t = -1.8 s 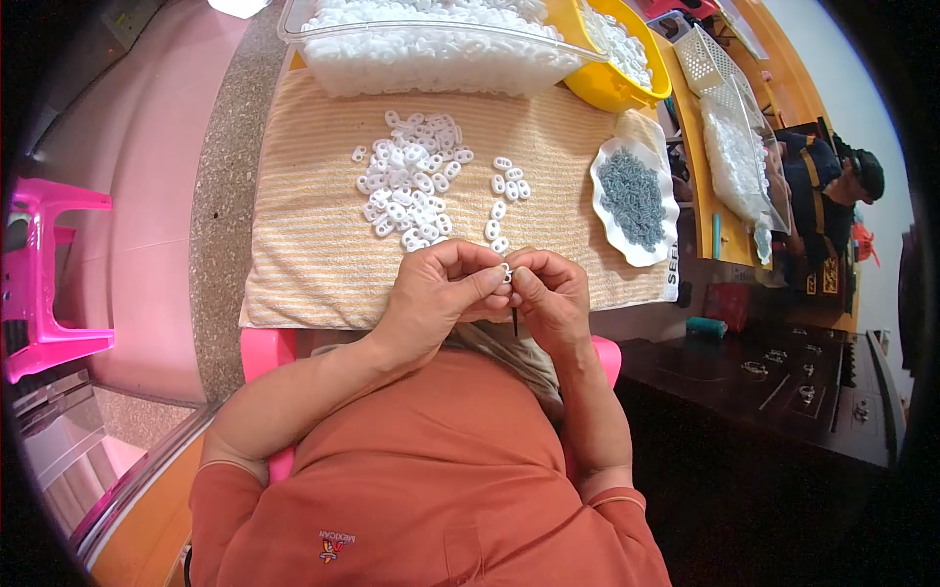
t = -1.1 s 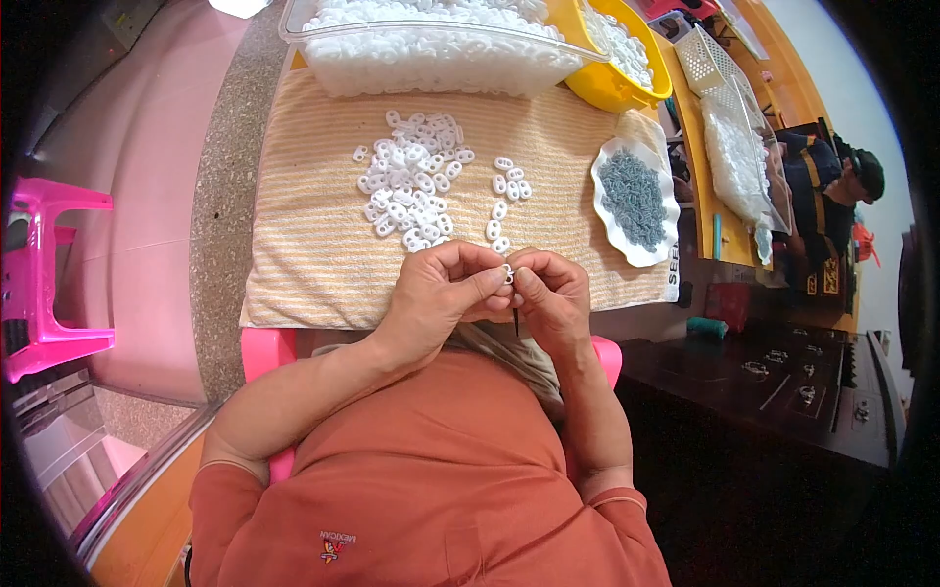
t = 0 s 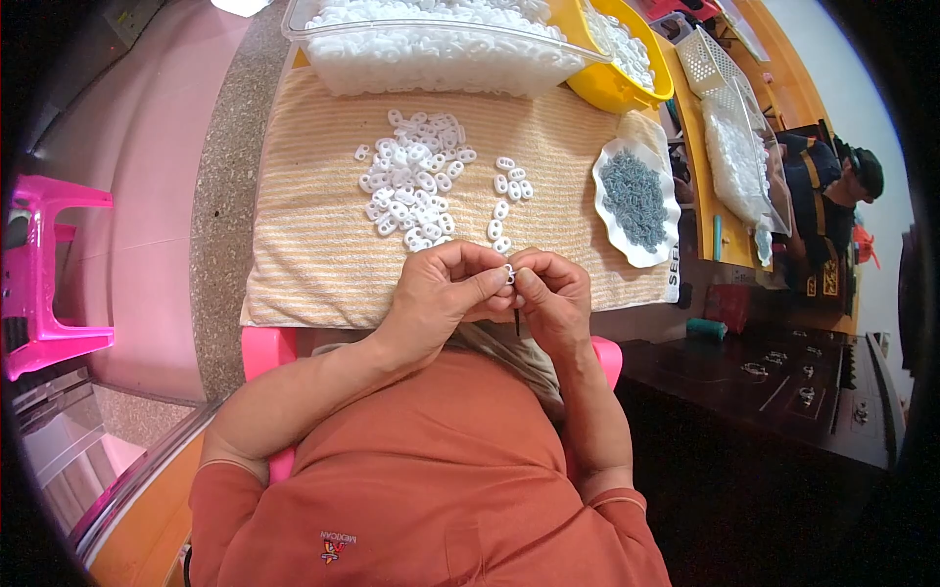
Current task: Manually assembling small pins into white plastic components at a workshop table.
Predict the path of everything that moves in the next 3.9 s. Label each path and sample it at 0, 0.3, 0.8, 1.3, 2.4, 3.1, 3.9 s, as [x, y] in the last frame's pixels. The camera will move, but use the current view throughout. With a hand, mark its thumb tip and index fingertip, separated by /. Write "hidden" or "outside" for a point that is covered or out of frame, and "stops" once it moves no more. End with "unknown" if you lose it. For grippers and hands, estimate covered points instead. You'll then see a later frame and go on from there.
small white plastic insert: [509, 274] [509, 274] [505, 273] [504, 269] [462, 213] [470, 223] [480, 239]
white oval two-hole plastic shell: [502, 244] [502, 244] [502, 244] [502, 244] [500, 246] [505, 240] [534, 230]
right hand: [519, 272]/[514, 270] [517, 273]/[512, 273] [516, 276]/[509, 280] [516, 271]/[504, 267] [509, 256]/[515, 239] [507, 250]/[512, 237] [531, 237]/[529, 218]

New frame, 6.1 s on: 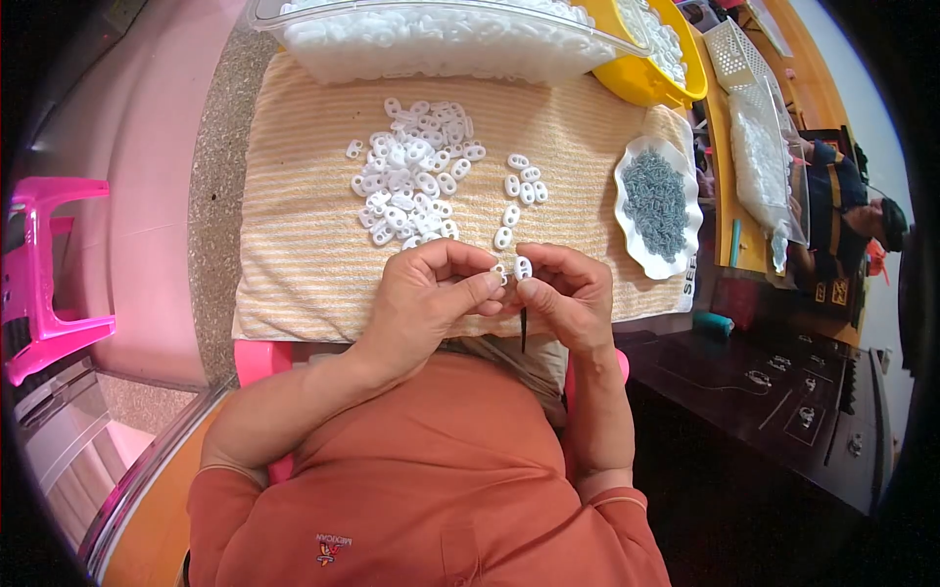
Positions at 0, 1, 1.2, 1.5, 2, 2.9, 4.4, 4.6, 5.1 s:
small white plastic insert: [499, 273] [500, 278] [500, 278] [502, 279] [506, 284] [511, 291] hidden hidden hidden
white oval two-hole plastic shell: [523, 269] [513, 276] [515, 277] [515, 277] [518, 281] [523, 290] [560, 247] [654, 205] hidden
left hand: [492, 276]/[494, 266] [493, 279]/[496, 273] [494, 279]/[498, 273] [498, 284]/[500, 273] [501, 286]/[503, 277] [508, 295]/[499, 292] [506, 287]/[509, 282] stops
right hand: [522, 285]/[518, 249] [514, 291]/[510, 255] [512, 293]/[510, 258] [512, 294]/[510, 258] [522, 298]/[514, 263] [525, 309]/[520, 268] [556, 259]/[566, 228] [645, 218]/[665, 191] [685, 72]/[696, 61]

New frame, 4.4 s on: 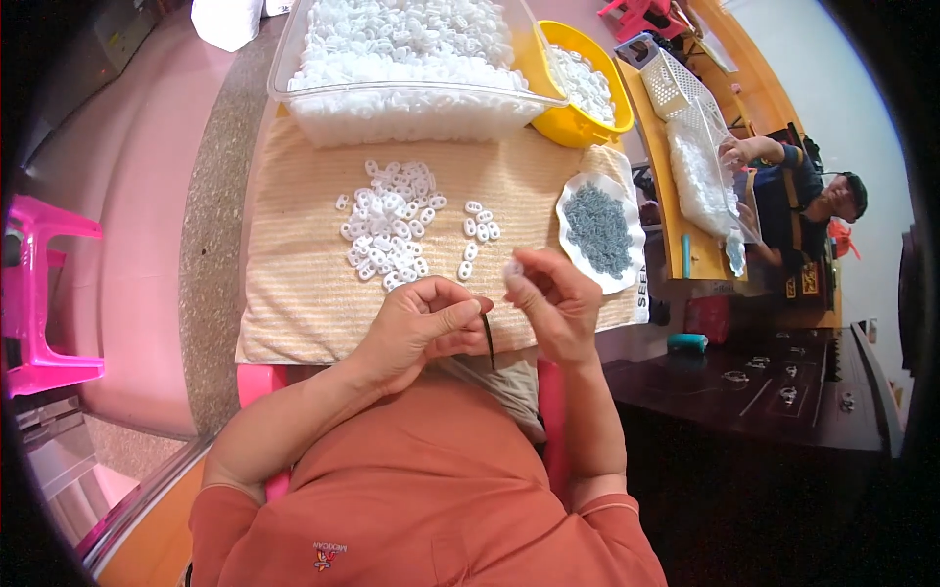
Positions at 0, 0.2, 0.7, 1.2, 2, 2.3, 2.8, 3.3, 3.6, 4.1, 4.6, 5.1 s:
white oval two-hole plastic shell: [513, 271] [583, 223] hidden hidden hidden hidden hidden hidden hidden hidden hidden hidden
small white plastic insert: hidden hidden hidden hidden hidden hidden hidden hidden hidden [475, 259] [467, 299] [466, 299]
white oval two-hole plastic shell: hidden hidden hidden hidden hidden hidden [431, 181] [451, 180] stops
right hand: [511, 282]/[516, 255] [576, 234]/[590, 211] [607, 111]/[617, 99] [495, 225]/[497, 207] [444, 228]/[430, 202] [450, 233]/[443, 220] [441, 192]/[439, 172] [475, 215]/[468, 202] [472, 234]/[463, 223] [485, 266]/[483, 257] [474, 305]/[468, 292] [526, 285]/[531, 270]

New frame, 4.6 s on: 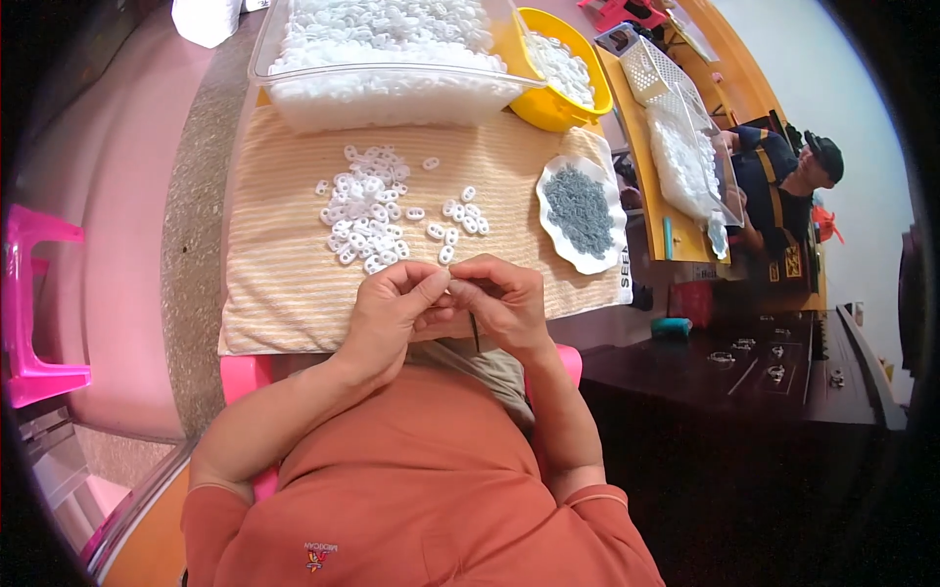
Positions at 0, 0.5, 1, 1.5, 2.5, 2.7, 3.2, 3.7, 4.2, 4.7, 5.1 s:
small grey metal pin: hidden hidden hidden hidden hidden hidden [538, 228] [469, 277] [463, 284] stops
right hand: [456, 286]/[449, 274] [508, 265]/[512, 250] [558, 235]/[566, 216] [546, 234]/[558, 219] [545, 228]/[549, 225] [547, 229]/[550, 227] [538, 240]/[543, 229] [487, 277]/[482, 265] [471, 285]/[462, 280] stops

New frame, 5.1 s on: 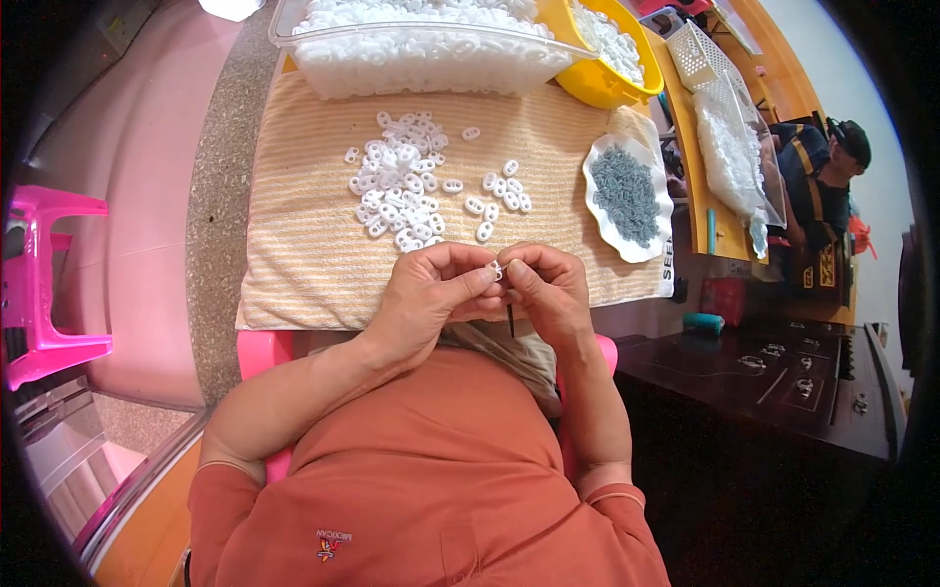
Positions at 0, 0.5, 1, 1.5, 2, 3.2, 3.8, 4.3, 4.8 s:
white oval two-hole plastic shell: [474, 204] [474, 204] [474, 204] [474, 204] [474, 204] [474, 204] [471, 205] [504, 209] [516, 248]
right hand: [516, 264]/[503, 263] [515, 264]/[500, 266] [506, 269]/[495, 273] [504, 269]/[492, 269] [509, 266]/[497, 268] [509, 265]/[497, 261] [482, 212]/[485, 200] [503, 218]/[504, 204] [514, 260]/[511, 232]

